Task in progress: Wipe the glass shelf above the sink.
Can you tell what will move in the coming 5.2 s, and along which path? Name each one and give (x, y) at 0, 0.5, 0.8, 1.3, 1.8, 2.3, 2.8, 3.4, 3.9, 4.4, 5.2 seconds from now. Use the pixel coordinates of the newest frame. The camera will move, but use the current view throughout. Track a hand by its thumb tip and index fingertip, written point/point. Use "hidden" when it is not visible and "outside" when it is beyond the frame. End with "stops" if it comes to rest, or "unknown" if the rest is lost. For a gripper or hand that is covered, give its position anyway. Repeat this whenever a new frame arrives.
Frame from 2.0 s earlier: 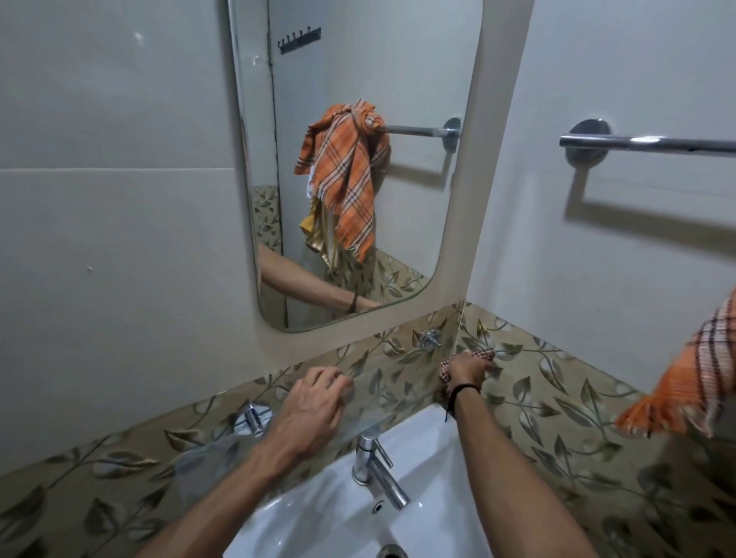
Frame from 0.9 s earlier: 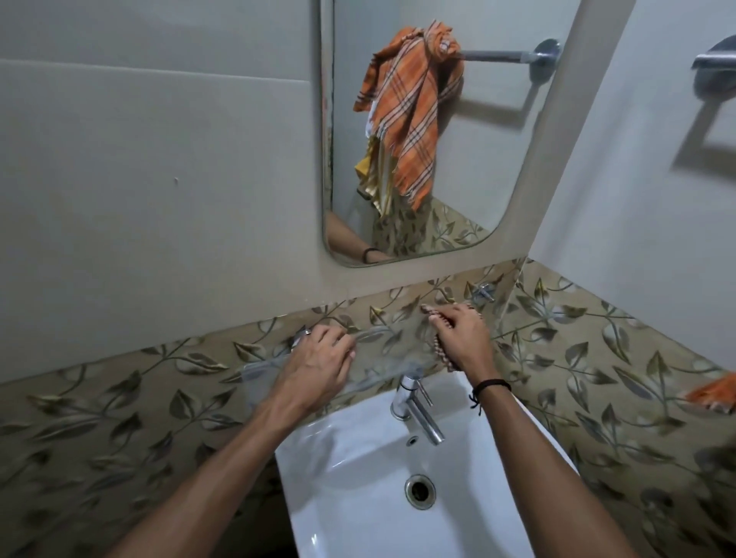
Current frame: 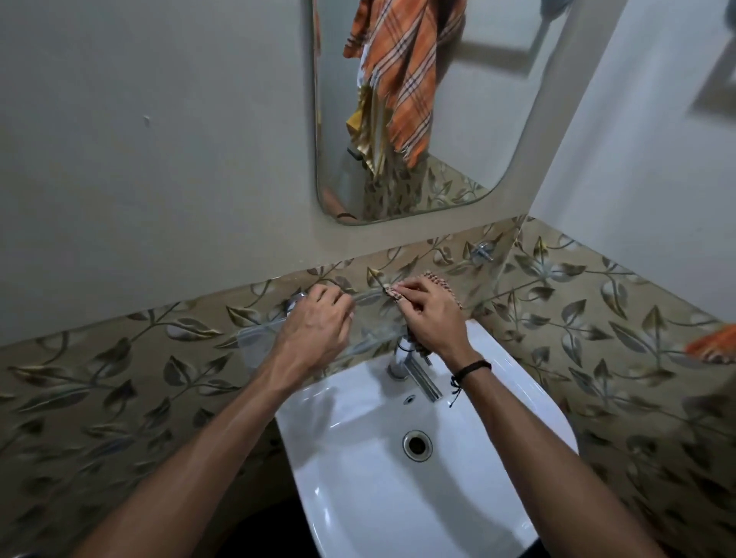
red and white checkered cloth: (428, 291) (461, 296) (436, 314) (426, 307) (430, 304) (404, 316) (428, 311) (439, 306) (384, 318) (378, 318) (381, 325)
left hand: (350, 312)/(346, 309) (353, 310)/(349, 310) (354, 310)/(350, 310) (355, 311)/(353, 309) (355, 310)/(353, 307) (353, 312)/(351, 306) (356, 310)/(354, 304) (333, 315)/(336, 313) (283, 325)/(286, 324) stops
right hand: (400, 294)/(396, 290) (453, 294)/(468, 282) (467, 313)/(449, 297) (443, 313)/(442, 304) (444, 308)/(442, 300) (424, 325)/(412, 308) (457, 310)/(434, 296) (392, 289)/(403, 270) (335, 322)/(327, 306) (330, 322)/(324, 308) (355, 335)/(356, 310)

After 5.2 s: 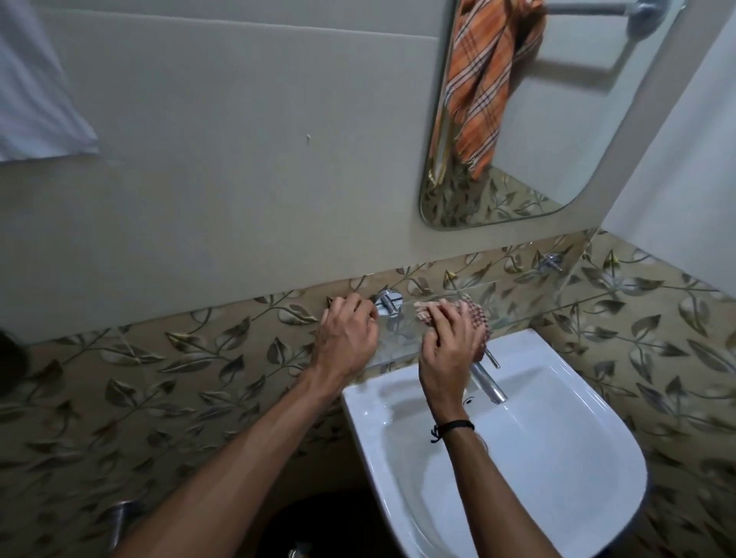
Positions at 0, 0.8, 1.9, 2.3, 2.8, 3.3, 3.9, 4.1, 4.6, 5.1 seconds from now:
red and white checkered cloth: (460, 321) (408, 337) (366, 354) (357, 360) (411, 359) (410, 339) (415, 325) (409, 329) (446, 325) (460, 320)
left hand: (369, 318)/(371, 318) (359, 315)/(370, 312) (295, 301)/(311, 289) (313, 313)/(327, 303) (329, 313)/(343, 307) (322, 306)/(335, 303) (318, 305)/(329, 301) (325, 308)/(336, 303) (364, 311)/(375, 300) (404, 319)/(402, 306)
right hand: (436, 329)/(434, 306) (433, 336)/(409, 315) (395, 342)/(363, 328) (386, 346)/(350, 333) (429, 341)/(440, 337) (359, 329)/(367, 313) (371, 330)/(364, 311) (371, 342)/(360, 323) (401, 319)/(399, 303) (419, 318)/(415, 302)

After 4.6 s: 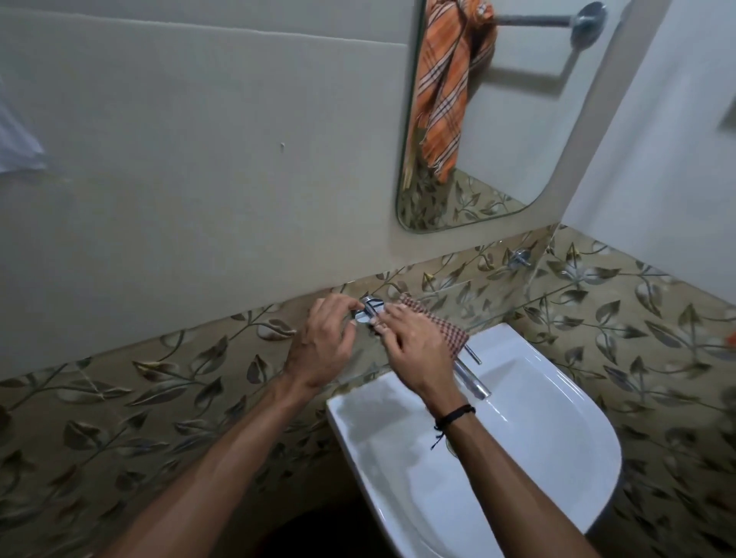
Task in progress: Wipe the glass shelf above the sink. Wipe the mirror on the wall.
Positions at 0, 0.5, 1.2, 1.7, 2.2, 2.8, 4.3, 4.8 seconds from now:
red and white checkered cloth: (430, 328) (443, 322) (431, 323) (501, 324) (528, 279) (542, 228) (459, 48) (478, 14)
left hand: (348, 321)/(358, 309) (389, 325)/(385, 312) (394, 316)/(404, 311) (398, 328)/(398, 313) (403, 326)/(403, 312) (406, 306)/(409, 297) (391, 200)/(400, 160) (396, 155)/(404, 118)
right hand: (386, 326)/(382, 310) (404, 323)/(397, 308) (411, 331)/(423, 309) (520, 299)/(518, 298) (553, 277)/(536, 266) (558, 217)/(575, 206) (427, 76)/(427, 18) (444, 42)/outside

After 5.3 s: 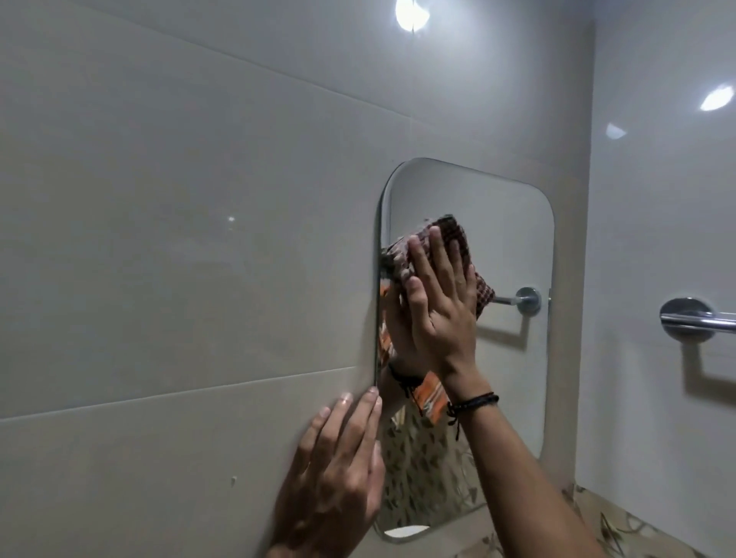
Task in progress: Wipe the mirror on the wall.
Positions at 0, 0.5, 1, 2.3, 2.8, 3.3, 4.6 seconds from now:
red and white checkered cloth: (437, 265) (417, 243) (434, 261) (467, 228) (480, 232) (523, 234) (546, 237)
left hand: (371, 448)/(376, 402) (376, 375)/(381, 332) (378, 372)/(380, 324) (390, 193)/(396, 165) (422, 210)/(407, 163) (416, 182)/(407, 175) (423, 187)/(406, 183)
right hand: (418, 280)/(422, 239) (393, 267)/(387, 224) (411, 269)/(421, 228) (446, 229)/(456, 190) (466, 230)/(477, 193) (517, 222)/(531, 194) (540, 219)/(556, 200)

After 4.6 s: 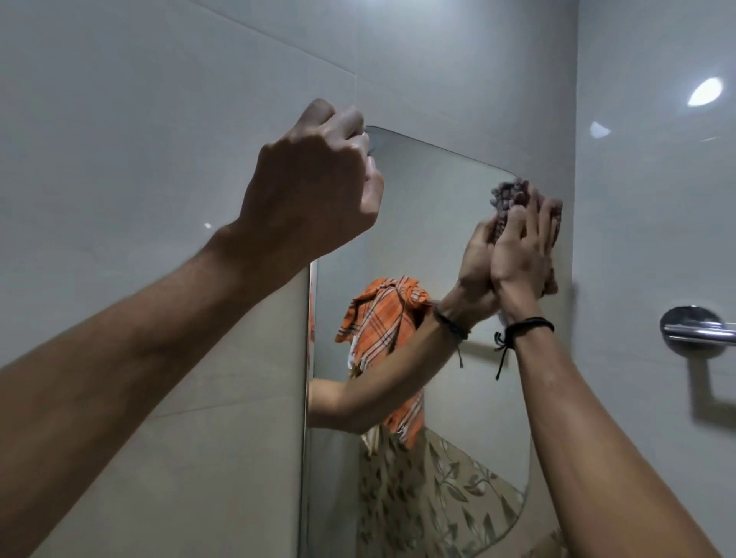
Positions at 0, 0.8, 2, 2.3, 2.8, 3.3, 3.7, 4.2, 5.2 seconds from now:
red and white checkered cloth: (527, 230) (514, 257) (403, 247) (466, 226) (428, 252) (452, 243) (395, 252) (388, 248) (442, 277)
left hand: (365, 152)/(349, 151) (364, 136)/(352, 149) (369, 88)/(375, 101) (365, 86)/(367, 112) (380, 157)/(372, 121) (339, 191)/(342, 130) (310, 174)/(343, 127) (313, 198)/(332, 138) (296, 238)/(311, 172)
right hand: (520, 208)/(538, 187) (502, 244)/(515, 212) (376, 289)/(369, 237) (448, 208)/(466, 166) (403, 292)/(393, 243) (440, 266)/(439, 218) (370, 273)/(369, 221) (356, 270)/(361, 214) (427, 278)/(438, 235)

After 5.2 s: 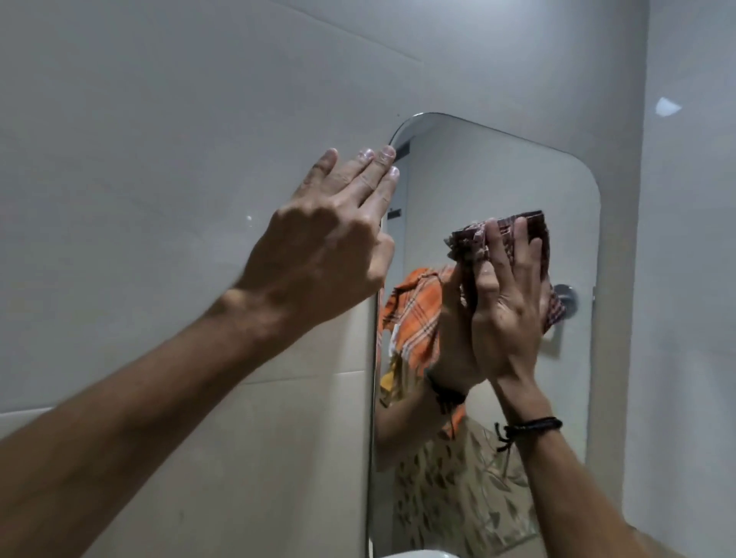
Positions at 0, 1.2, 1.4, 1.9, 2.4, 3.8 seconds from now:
red and white checkered cloth: (505, 262) (429, 333) (454, 343) (543, 336) (478, 330) (517, 350)
left hand: (370, 224)/(382, 160) (366, 220)/(385, 169) (365, 225)/(384, 172) (367, 230)/(382, 172) (371, 231)/(382, 171) (383, 232)/(382, 174)
right hand: (490, 264)/(500, 221) (396, 375)/(378, 327) (433, 382)/(406, 353) (535, 316)/(561, 289) (455, 357)/(448, 312) (502, 353)/(511, 314)

